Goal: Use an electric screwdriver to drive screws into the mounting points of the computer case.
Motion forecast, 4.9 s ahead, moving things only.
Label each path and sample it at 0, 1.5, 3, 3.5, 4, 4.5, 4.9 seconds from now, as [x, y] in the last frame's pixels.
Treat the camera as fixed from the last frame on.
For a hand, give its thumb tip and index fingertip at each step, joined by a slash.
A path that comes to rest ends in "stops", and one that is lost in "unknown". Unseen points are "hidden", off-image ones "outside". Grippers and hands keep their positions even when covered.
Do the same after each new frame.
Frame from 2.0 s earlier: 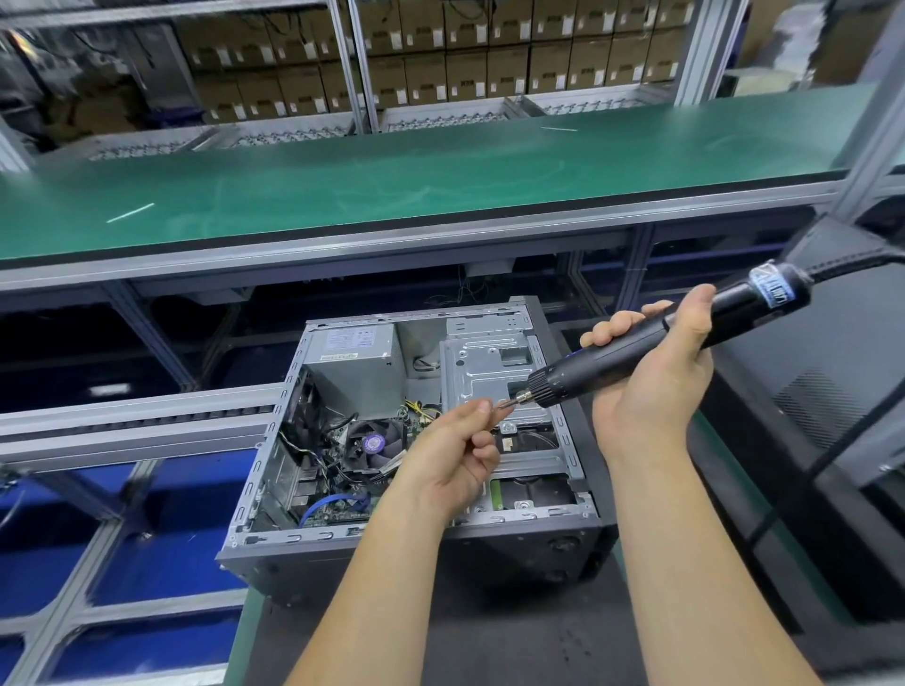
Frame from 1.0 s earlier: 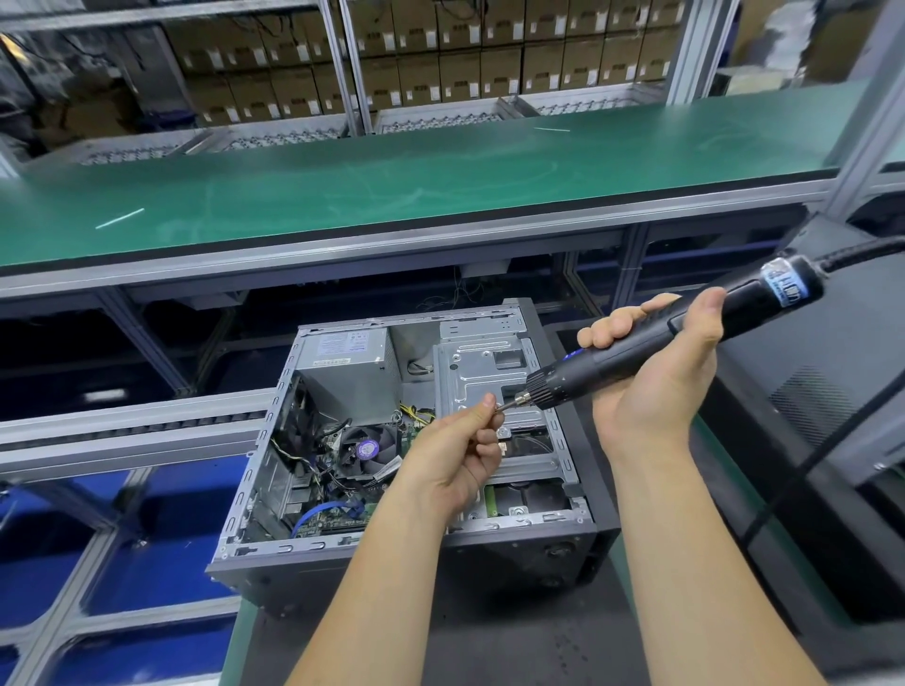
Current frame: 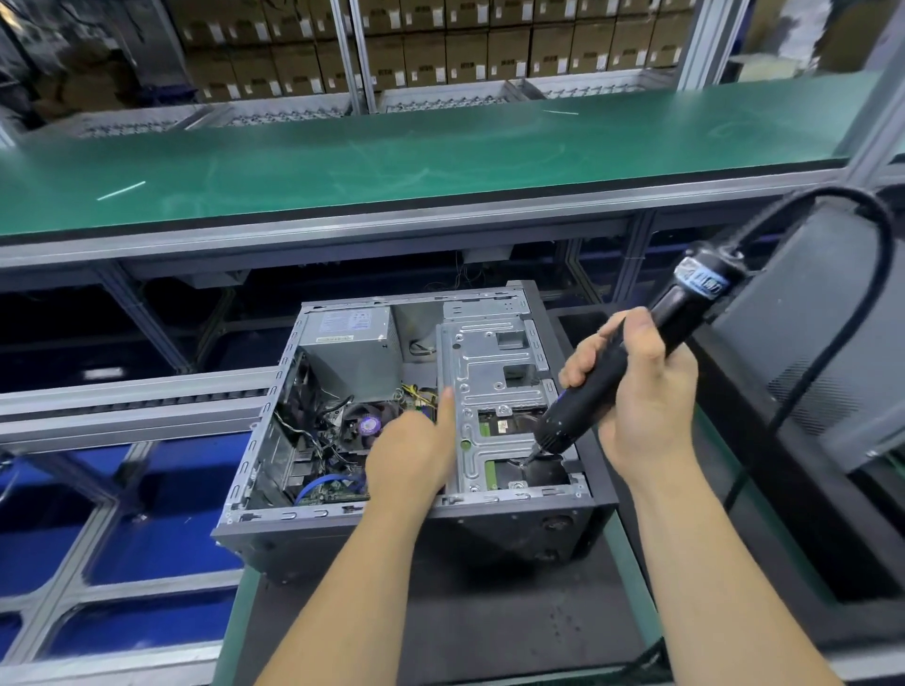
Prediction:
black electric screwdriver: [633, 354] [612, 367] [639, 359] [649, 343] [635, 349] [611, 375] [588, 373]
left hand: [445, 390]/[433, 446] [438, 412]/[433, 434] [489, 443]/[491, 447] [524, 454]/[521, 452] [522, 460]/[521, 468] [429, 405]/[428, 437] [448, 405]/[431, 443]
right hand: [621, 309]/[605, 340] [591, 338]/[582, 358] [627, 327]/[608, 352] [642, 304]/[617, 330] [620, 320]/[594, 340] [585, 352]/[578, 367] [546, 373]/[543, 388]

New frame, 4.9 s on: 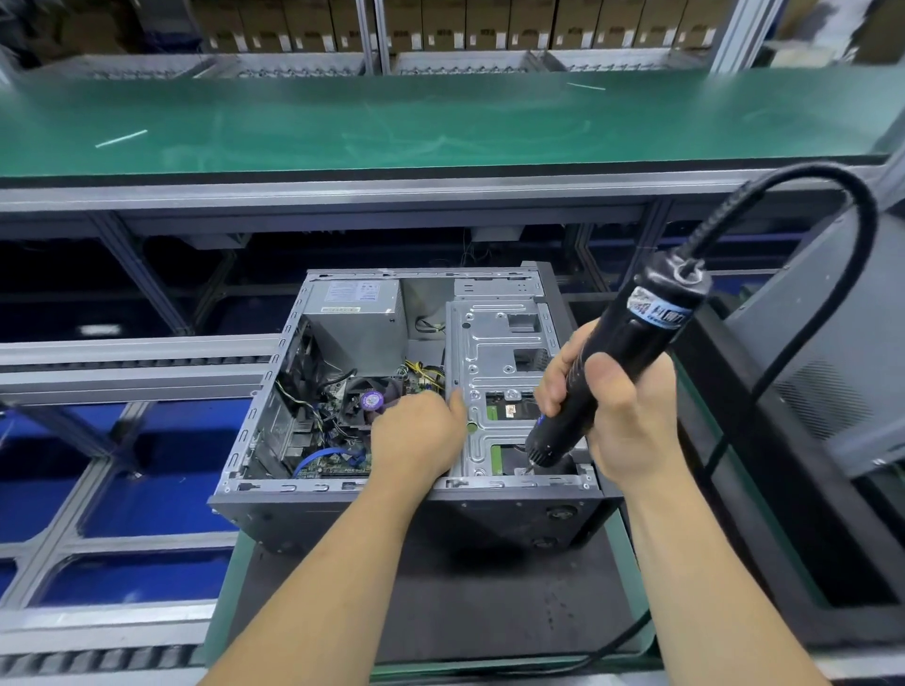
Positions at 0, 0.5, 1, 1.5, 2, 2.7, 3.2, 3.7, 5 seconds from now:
black electric screwdriver: [615, 364] [576, 361] [577, 363] [643, 304] [653, 290] [662, 294] [615, 332] [579, 360] [499, 369]
small metal screw: hidden hidden hidden hidden [468, 373] [478, 380] [477, 432] [472, 470] hidden
left hand: [456, 386]/[436, 424] [455, 388]/[436, 424] [432, 378]/[430, 421] [432, 362]/[443, 356] [454, 380]/[466, 369] [474, 391]/[483, 388] [440, 373]/[431, 414] [454, 402]/[441, 430] [452, 406]/[456, 423]
right hand: [570, 360]/[565, 376] [524, 364]/[534, 388] [538, 360]/[540, 370] [667, 243]/[626, 281] [691, 228]/[636, 268] [701, 237]/[636, 268] [610, 286]/[585, 314] [565, 329]/[551, 352] [444, 383]/[473, 395]

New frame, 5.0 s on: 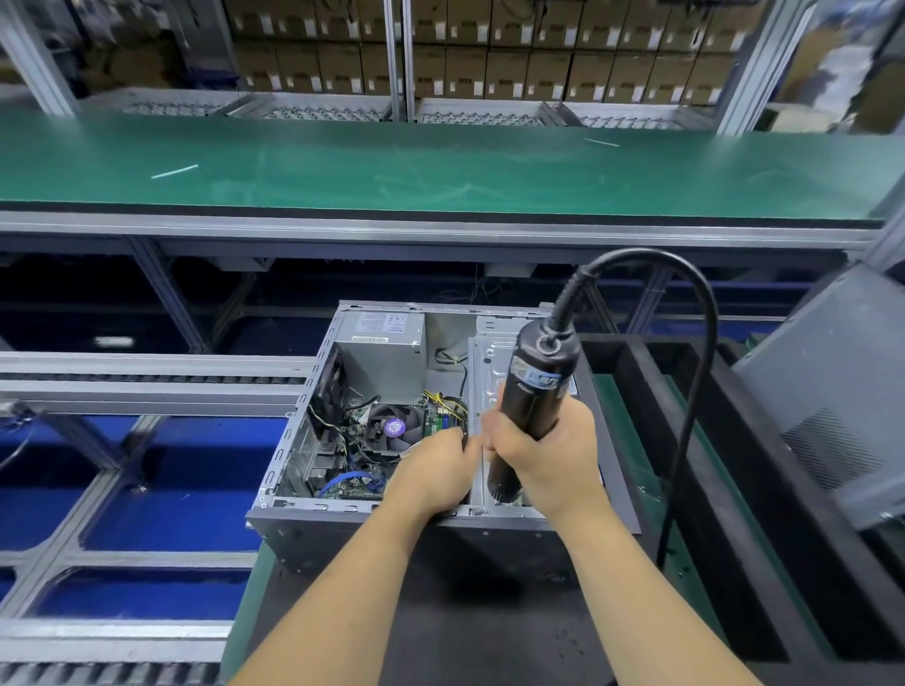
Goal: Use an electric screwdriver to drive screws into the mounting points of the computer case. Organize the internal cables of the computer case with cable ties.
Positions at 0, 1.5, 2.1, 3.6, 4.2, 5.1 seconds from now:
black electric screwdriver: [529, 406] [577, 425] [725, 502] outside outside outside
left hand: [475, 438]/[476, 454] [478, 438]/[469, 457] [549, 471]/[551, 457] outside outside outside
right hand: [481, 417]/[502, 429] [545, 404]/[551, 402] [773, 485]/[731, 463] outside outside outside

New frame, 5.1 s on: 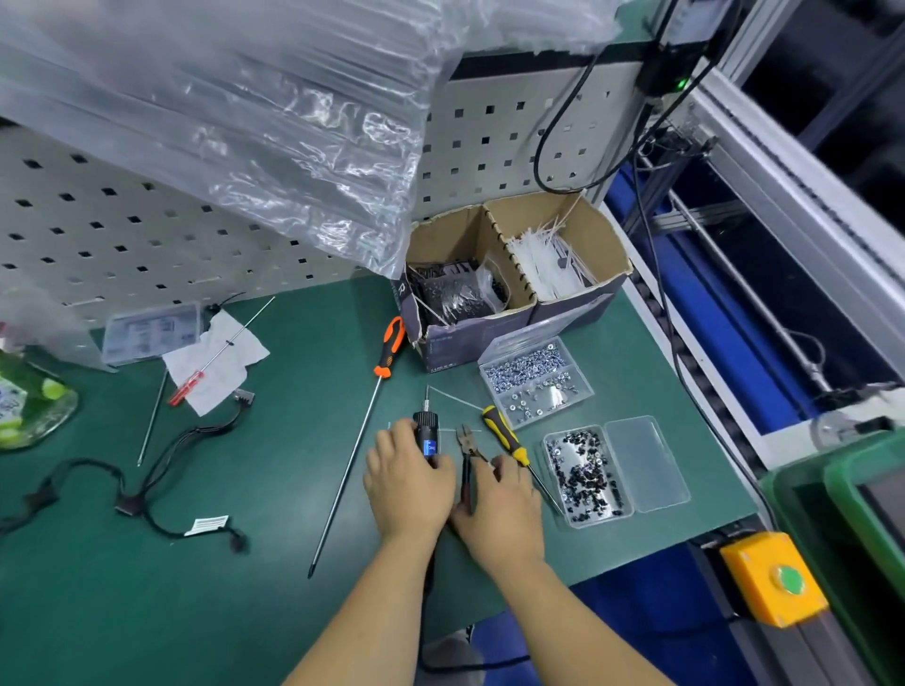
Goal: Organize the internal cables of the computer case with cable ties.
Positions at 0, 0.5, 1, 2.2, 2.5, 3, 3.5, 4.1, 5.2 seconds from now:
red-handled cutting pliers: [474, 464] [495, 443] [520, 418] [805, 299] [842, 323] outside outside outside outside
white cable tie: hidden hidden hidden [566, 198] [566, 161] outside outside outside outside
left hand: [436, 460]/[417, 437] [477, 439]/[478, 426] [486, 380]/[481, 398] [575, 232]/[559, 232] [567, 211]/[567, 200] outside outside outside outside
right hand: [458, 498]/[471, 455] [513, 449]/[515, 447] [516, 440]/[517, 425] [743, 331]/[728, 307] [769, 341]/[761, 315] outside outside outside outside

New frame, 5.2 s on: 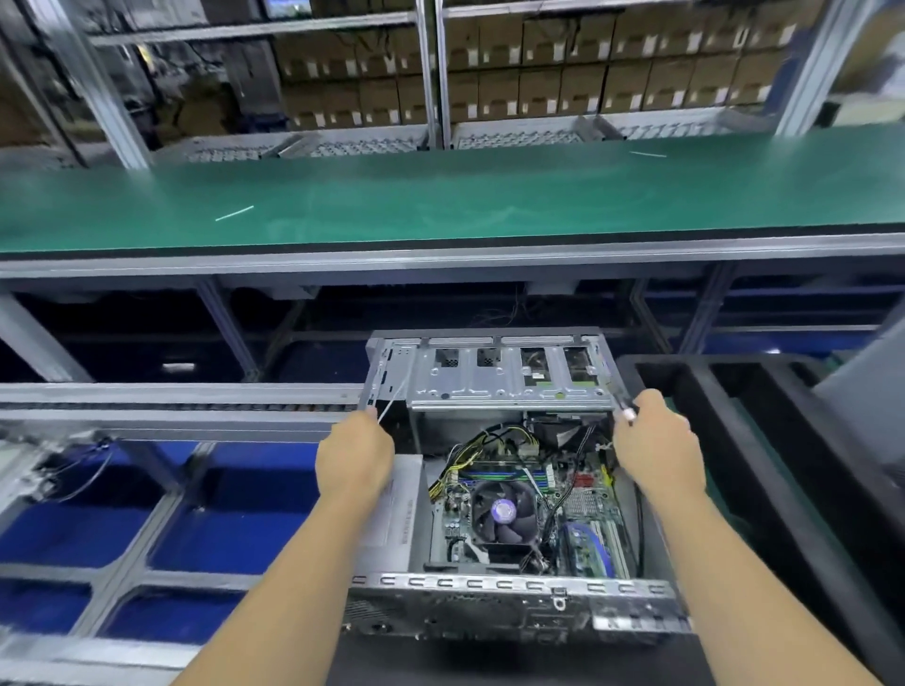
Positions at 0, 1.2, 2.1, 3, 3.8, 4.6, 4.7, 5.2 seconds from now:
red-handled cutting pliers: [629, 413] hidden [713, 589] stops
white cable tie: [383, 413] [519, 410] [512, 450] [502, 456] [499, 454] [477, 454] stops
left hand: [354, 427]/[363, 429] [516, 443]/[529, 469] [473, 450]/[459, 451] [485, 457]/[475, 465] [470, 460]/[466, 457] [470, 447]/[470, 457] [475, 448]/[475, 453] [470, 443]/[477, 440]
right hand: [628, 418]/[643, 424] [507, 423]/[504, 443] [522, 468]/[529, 488] [520, 469]/[534, 475] [511, 465]/[526, 468] [486, 462]/[477, 457] [484, 465]/[474, 457] [487, 459]/[478, 455]

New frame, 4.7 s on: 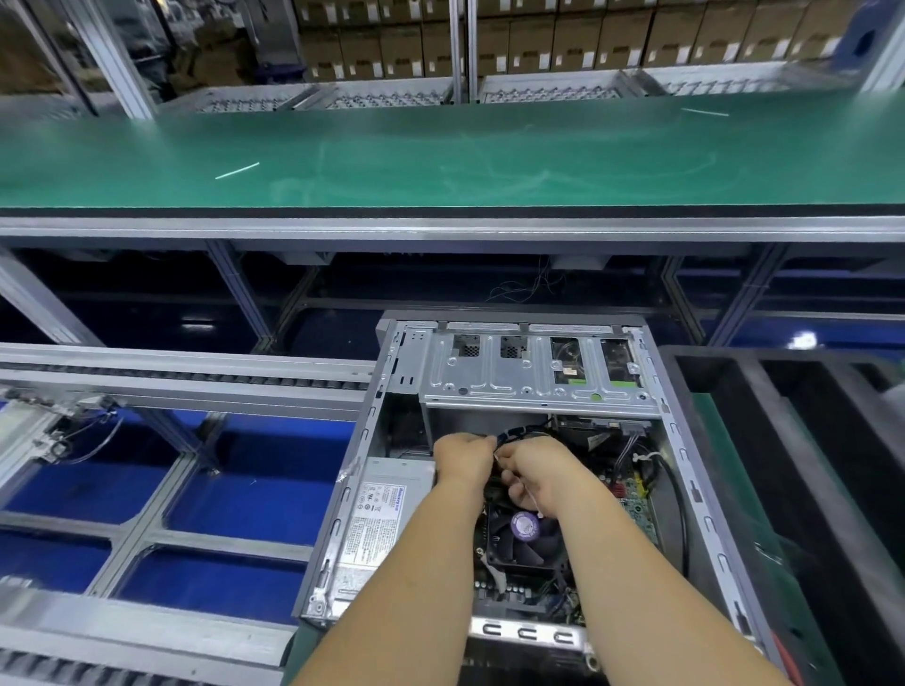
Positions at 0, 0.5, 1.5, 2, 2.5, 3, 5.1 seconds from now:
red-handled cutting pliers: [783, 653] [783, 653] [783, 653] [783, 653] [783, 653] [783, 653] [588, 518]
white cable tie: [496, 454] [500, 450] [508, 441] [504, 447] [509, 437] [510, 436] [494, 462]
left hand: [494, 447]/[494, 453] [490, 442]/[498, 439] [491, 445]/[507, 443] [492, 444]/[504, 441] [505, 441]/[515, 429] [501, 442]/[502, 451] [482, 470]/[495, 470]
right hand: [504, 466]/[493, 458] [508, 463]/[499, 458] [508, 443]/[503, 448] [501, 448]/[502, 452] [516, 435]/[505, 434] [536, 422]/[522, 426] [550, 468]/[556, 489]

